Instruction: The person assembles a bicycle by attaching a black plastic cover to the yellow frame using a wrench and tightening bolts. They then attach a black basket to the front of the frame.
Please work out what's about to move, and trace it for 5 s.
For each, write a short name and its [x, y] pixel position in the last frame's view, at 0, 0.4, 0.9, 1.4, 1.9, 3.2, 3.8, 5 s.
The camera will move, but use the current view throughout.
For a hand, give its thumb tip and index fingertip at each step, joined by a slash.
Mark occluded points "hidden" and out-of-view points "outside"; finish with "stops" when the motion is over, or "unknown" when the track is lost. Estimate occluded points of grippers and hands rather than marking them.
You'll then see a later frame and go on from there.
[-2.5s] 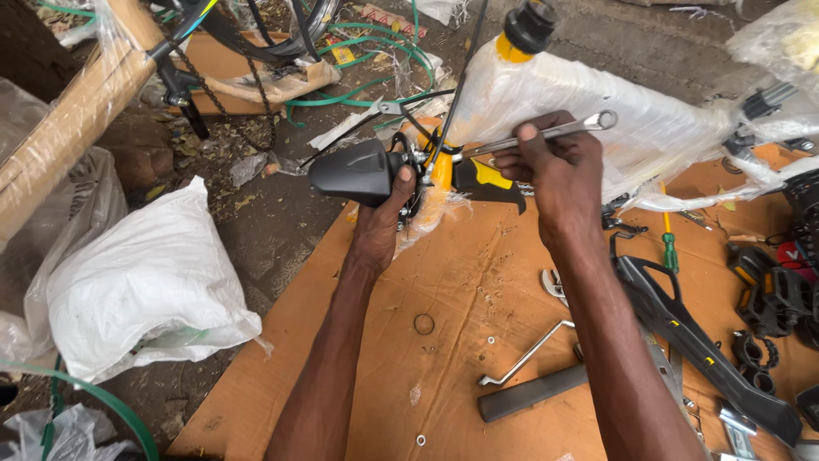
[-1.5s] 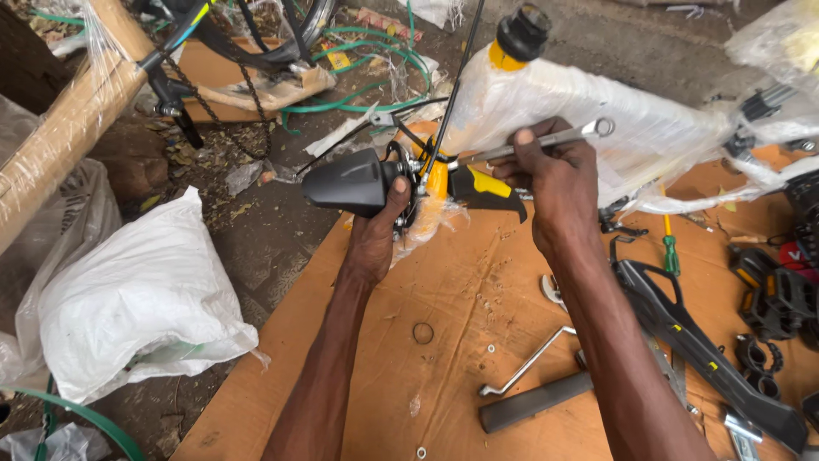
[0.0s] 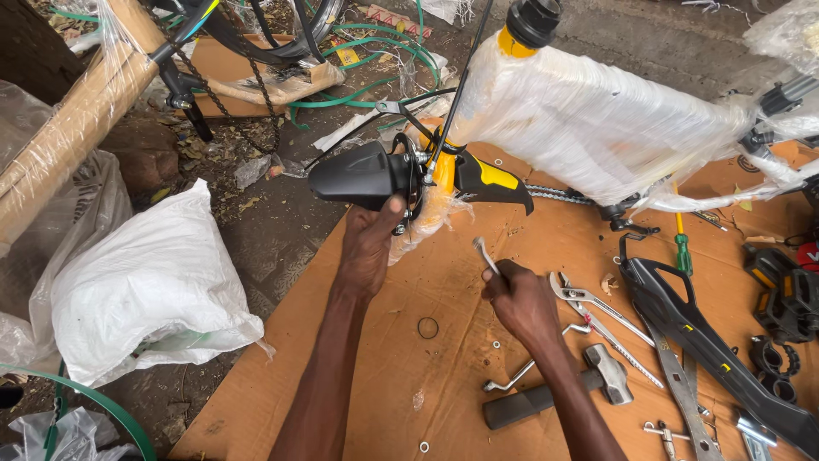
silver ring wrench: [496, 271] [492, 339] [492, 339] [491, 340] [464, 380] [487, 227] [482, 196] [484, 186]
left hand: [401, 197]/[408, 194] [369, 165]/[372, 156] [390, 168]/[379, 154] [427, 242]/[408, 199] [421, 235]/[393, 212] [429, 235]/[407, 195] [424, 229]/[401, 209] [423, 228]/[402, 200]
right hand: [489, 264]/[492, 270] [475, 171]/[474, 150] [474, 181]/[465, 161] [498, 340]/[503, 332] [473, 354]/[497, 338] [486, 212]/[469, 172] [474, 199]/[472, 162] [483, 194]/[468, 171]

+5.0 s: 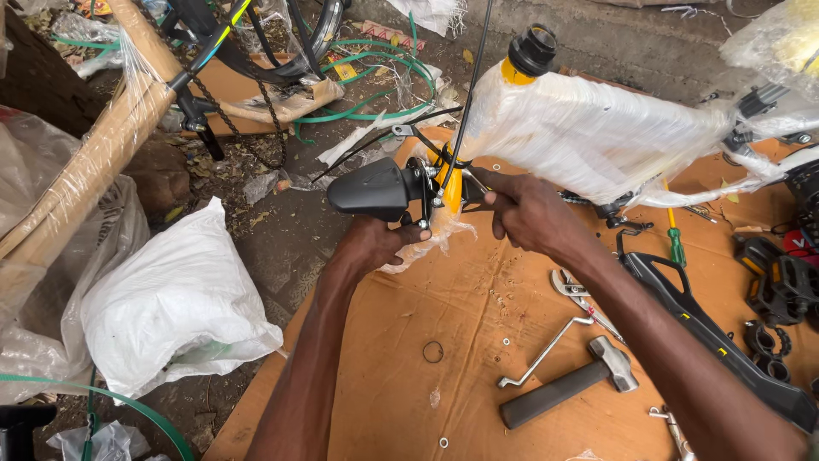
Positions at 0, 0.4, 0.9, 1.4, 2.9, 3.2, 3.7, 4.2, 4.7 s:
silver ring wrench: [486, 192] [478, 183] [477, 192] [479, 174] [479, 169] [478, 186] [485, 171] [478, 178] [476, 189]
right hand: [486, 199]/[470, 178] [481, 187]/[469, 177] [482, 205]/[472, 173] [502, 182]/[492, 184] [489, 174]/[487, 174] [487, 204]/[480, 174] [502, 184]/[481, 171] [483, 185]/[475, 177] [485, 210]/[480, 180]

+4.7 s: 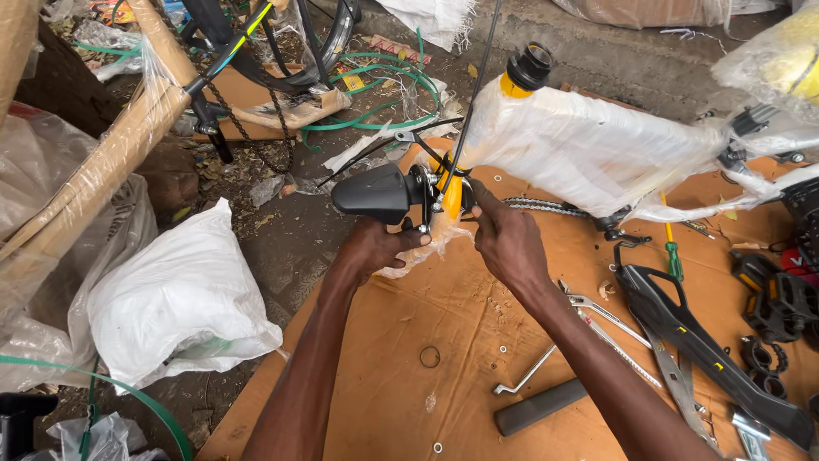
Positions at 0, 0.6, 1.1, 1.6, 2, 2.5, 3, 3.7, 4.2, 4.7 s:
silver ring wrench: [472, 195] [474, 193] [470, 212] [467, 185] [467, 198] [491, 182] [427, 305] [397, 297] [418, 162] [427, 205]
left hand: [428, 237]/[407, 218] [426, 241]/[401, 212] [426, 245]/[403, 218] [421, 241]/[397, 210] [423, 240]/[400, 210] [420, 236]/[401, 212] [421, 255]/[403, 207] [412, 251]/[399, 212] [417, 258]/[398, 206] [413, 258]/[394, 216]
right hand: [481, 215]/[477, 186] [486, 207]/[480, 195] [473, 215]/[469, 182] [479, 189]/[474, 193] [472, 208]/[468, 178] [497, 191]/[494, 178] [417, 283]/[422, 277] [399, 254]/[407, 261] [403, 168]/[417, 161] [406, 223]/[414, 204]

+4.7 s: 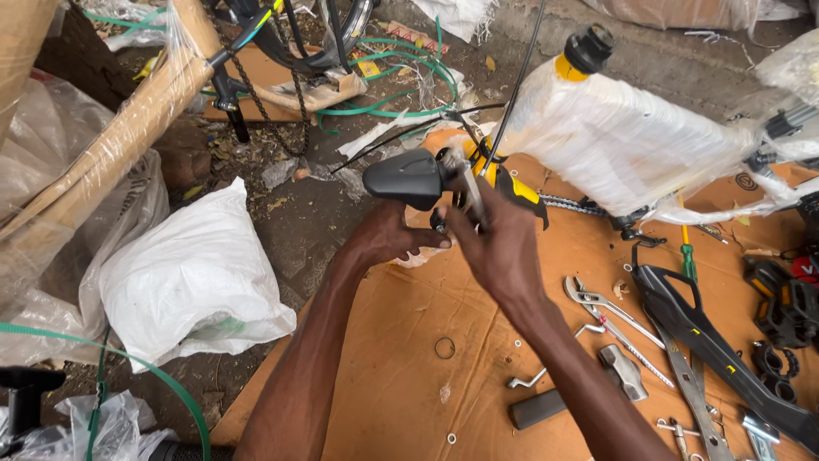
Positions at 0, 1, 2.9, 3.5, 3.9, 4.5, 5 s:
silver ring wrench: [468, 190] [443, 221] hidden [649, 425] [580, 414] [588, 405] [569, 431]
black and yellow plastic mudguard: [406, 178] [404, 174] [402, 179] [403, 173] [401, 175] [382, 174] [382, 174]
black brake cable: [518, 79] [518, 79] hidden [768, 301] [761, 318] stops
left hand: [444, 245]/[422, 202] [446, 247]/[426, 221] [459, 230]/[445, 180] [482, 227]/[430, 173] [452, 179]/[444, 174] [468, 206]/[432, 214] [562, 83]/[541, 91]
right hand: [446, 207]/[455, 188] [468, 228]/[451, 210] unknown

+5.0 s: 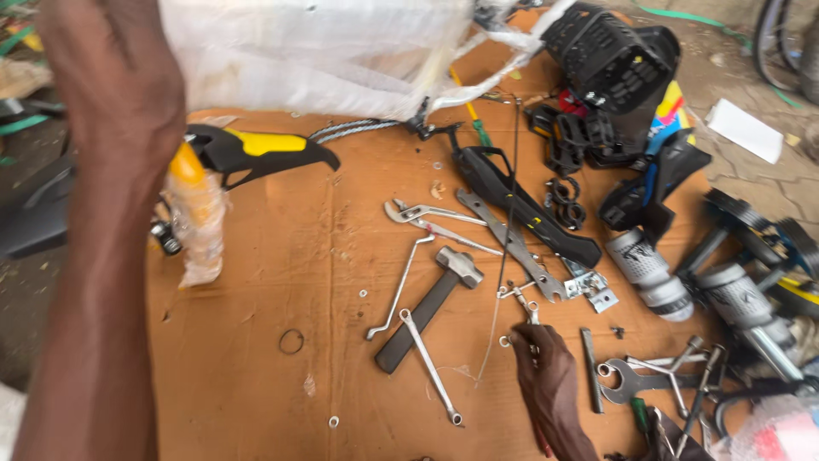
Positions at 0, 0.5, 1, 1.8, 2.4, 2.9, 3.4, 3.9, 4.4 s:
large black double open-ended spanner: [653, 380] [653, 380] [574, 365] [471, 344] hidden outside [380, 339] hidden outside
black and yellow plastic mudguard: [36, 211] [36, 211] [36, 211] [36, 211] [36, 211] [39, 216] [35, 217] [62, 215] [52, 215]
left hand: outside/[137, 17] outside outside [84, 38]/outside [171, 219]/[34, 177] [209, 178]/[98, 132] [209, 177]/[107, 133] [192, 184]/[113, 139] [175, 167]/[119, 122]
right hand: [517, 337]/[519, 330] [596, 379]/[597, 365] [495, 321]/[500, 309] [468, 324]/[473, 305] [357, 282]/[349, 270] [365, 332]/[354, 326] [447, 251]/[438, 234] [65, 116]/[47, 119] outside

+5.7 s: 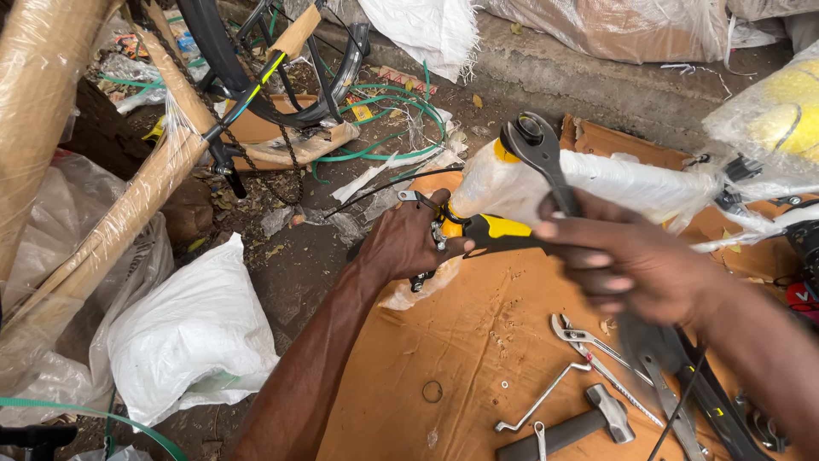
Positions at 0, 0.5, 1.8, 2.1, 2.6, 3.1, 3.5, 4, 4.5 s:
large black double open-ended spanner: [582, 230] [646, 178] [608, 240] [684, 58] [570, 427] [546, 432] stops
left hand: [474, 252]/[444, 196] [479, 258]/[449, 201] [472, 252]/[449, 195] [474, 261]/[449, 200] [468, 251]/[436, 201] [472, 252]/[445, 193] [473, 249]/[443, 192] [473, 249]/[438, 193] [501, 256]/[447, 218]
right hand: [549, 225]/[548, 227] [630, 194]/[639, 185] [579, 213]/[566, 218] [644, 90]/[659, 112] [530, 411]/[547, 394] [520, 124]/[545, 123] [525, 115]/[528, 99] [542, 131]/[521, 114] [545, 125]/[543, 93]

